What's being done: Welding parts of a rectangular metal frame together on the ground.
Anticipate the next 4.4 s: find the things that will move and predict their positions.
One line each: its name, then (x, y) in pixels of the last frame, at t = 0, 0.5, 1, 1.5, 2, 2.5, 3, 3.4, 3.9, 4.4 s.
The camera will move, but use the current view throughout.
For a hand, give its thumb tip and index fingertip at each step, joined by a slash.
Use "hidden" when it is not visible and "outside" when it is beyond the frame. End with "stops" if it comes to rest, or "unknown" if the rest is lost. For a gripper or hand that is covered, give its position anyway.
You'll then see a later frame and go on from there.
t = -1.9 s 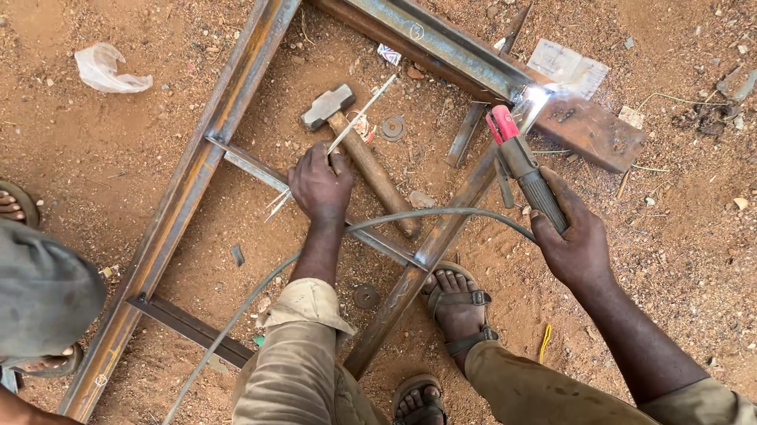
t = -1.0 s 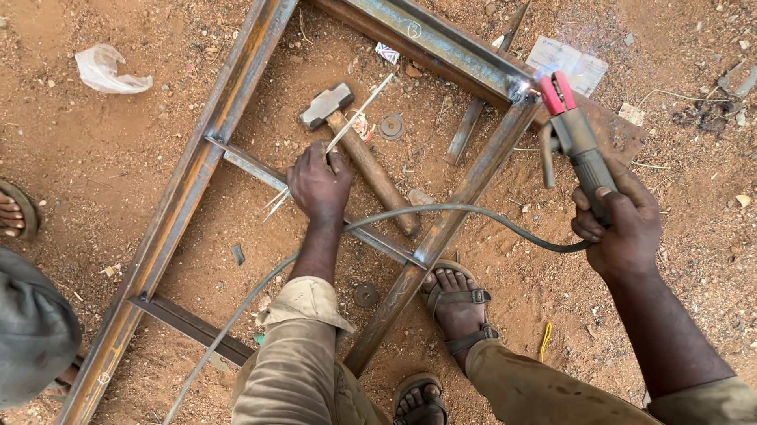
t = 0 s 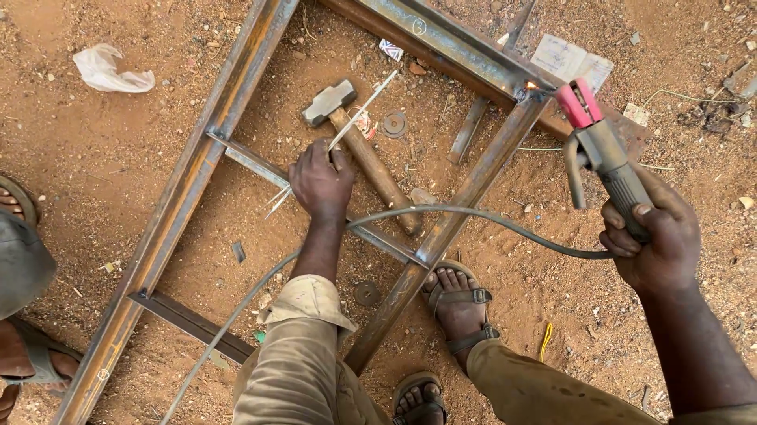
red-tipped electrode holder with cable: (609, 158) (573, 168) (543, 166) (543, 164) (544, 162) (545, 161) (546, 157) (545, 154) stops
right hand: (638, 213)/(617, 160) (593, 215)/(600, 174) (559, 214)/(571, 168) (558, 212)/(571, 165) (560, 208)/(572, 162) (560, 206)/(572, 162) (559, 202)/(570, 158) (561, 200)/(570, 157) stops

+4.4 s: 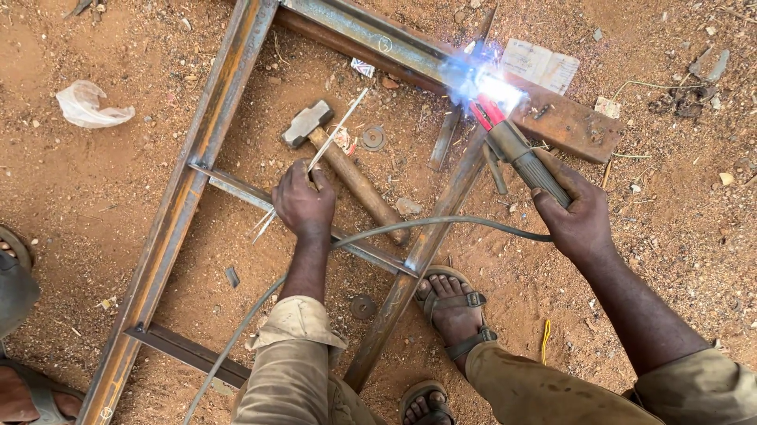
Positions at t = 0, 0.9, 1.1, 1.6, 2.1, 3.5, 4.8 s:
red-tipped electrode holder with cable: (518, 151) (516, 150) (508, 166) (512, 158) (514, 158) (509, 155) (505, 155)
right hand: (536, 195)/(540, 153) (533, 191)/(540, 148) (528, 213)/(533, 161) (529, 204)/(540, 158) (531, 201)/(539, 156) (525, 197)/(535, 153) (522, 197)/(530, 152)

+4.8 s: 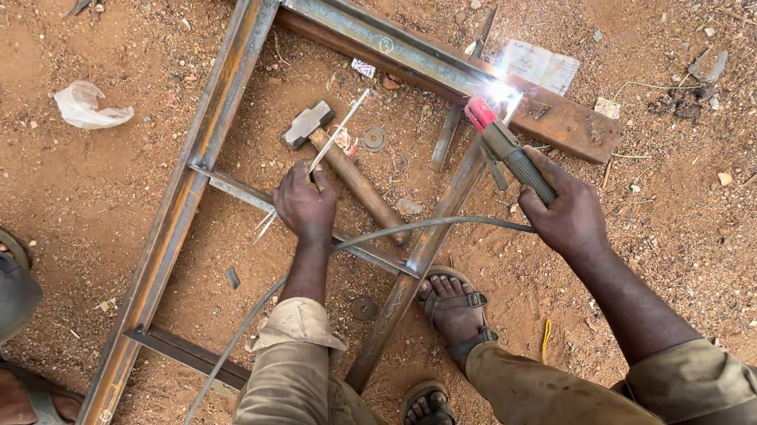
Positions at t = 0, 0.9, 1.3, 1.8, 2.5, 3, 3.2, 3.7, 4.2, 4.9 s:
red-tipped electrode holder with cable: (510, 151) (509, 146) (508, 145) (511, 149) (508, 142) (509, 141) (511, 141) (546, 133) stops
right hand: (527, 193)/(535, 148) (528, 188)/(538, 146) (527, 186)/(543, 150) (526, 191)/(537, 148) (524, 185)/(537, 146) (526, 181)/(536, 141) (528, 181)/(539, 141) (573, 171)/(564, 150) (576, 167)/(558, 146) (577, 165)/(559, 144)

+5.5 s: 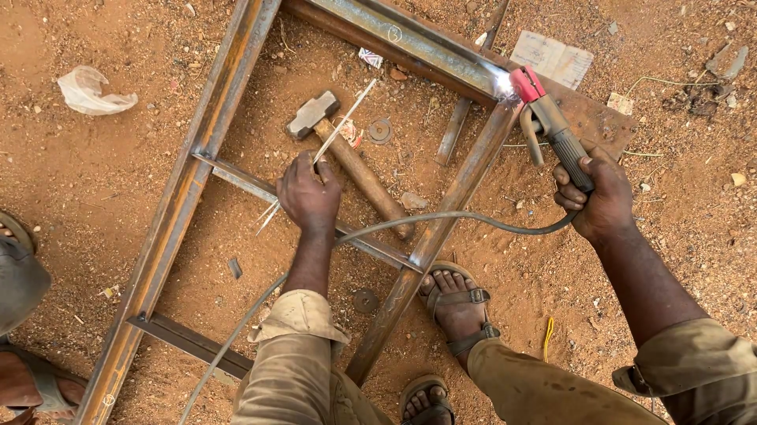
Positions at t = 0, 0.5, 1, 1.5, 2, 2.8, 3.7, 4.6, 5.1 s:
red-tipped electrode holder with cable: (555, 128) (559, 125) (554, 129) (555, 130) (555, 129) (549, 132) (548, 129) (532, 134) (513, 133)
right hand: (585, 160)/(566, 138) (590, 161)/(574, 137) (584, 160)/(565, 139) (587, 164)/(568, 141) (587, 165)/(566, 142) (577, 168)/(562, 143) (562, 163)/(554, 171) (542, 170)/(553, 165) (524, 179)/(546, 154)

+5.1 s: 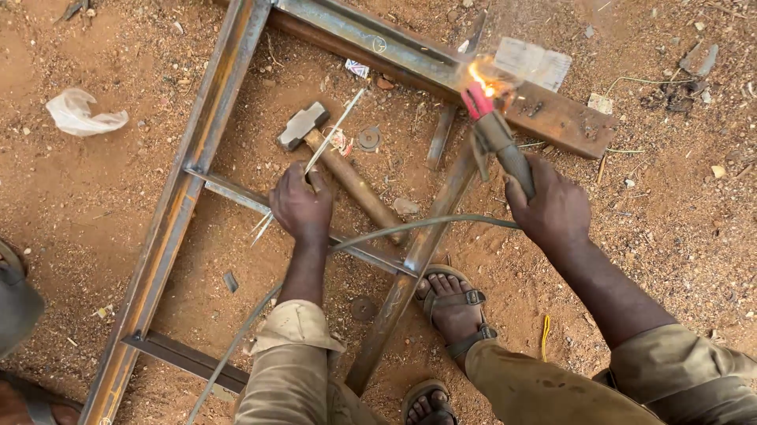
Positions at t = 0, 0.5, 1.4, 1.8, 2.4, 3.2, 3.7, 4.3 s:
red-tipped electrode holder with cable: (497, 137) (607, 157) (609, 173) (598, 172) (539, 125) (525, 108) stops
thin white welding rods: (310, 165) (324, 159) (446, 169) (451, 183) (346, 155) (327, 165) stops
left hand: (313, 173)/(301, 165) (325, 170)/(319, 161) (444, 182)/(440, 167) (446, 196)/(438, 180) (349, 169)/(342, 156) (330, 176)/(321, 159) stops
right hand: (510, 181)/(531, 156) (624, 190)/(591, 176) (585, 211)/(591, 205) (600, 234)/(578, 198) (525, 172)/(564, 119) (508, 164)/(548, 106) stops

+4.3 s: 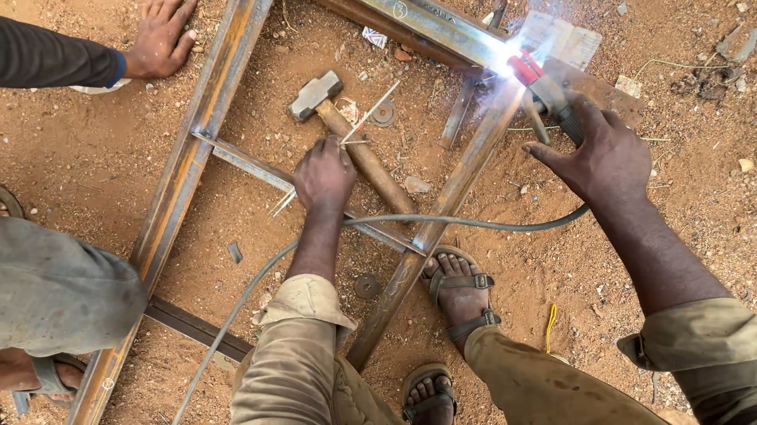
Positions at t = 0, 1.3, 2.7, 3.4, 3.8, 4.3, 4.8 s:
red-tipped electrode holder with cable: (551, 97) (546, 98) (544, 94) (626, 145) (590, 164) (579, 181) (559, 196)
thin white welding rods: (338, 146) (338, 148) (339, 147) (347, 144) (454, 161) (393, 123) (388, 121)
left hand: (340, 157)/(333, 143) (341, 155)/(333, 144) (341, 155)/(331, 144) (347, 150)/(339, 142) (450, 173)/(453, 160) (399, 135)/(410, 126) (393, 124)/(394, 114)
right hand: (528, 154)/(576, 94) (524, 155)/(573, 93) (529, 149)/(574, 91) (589, 196)/(608, 172) (576, 216)/(601, 189) (551, 229)/(583, 196) (546, 243)/(566, 202)

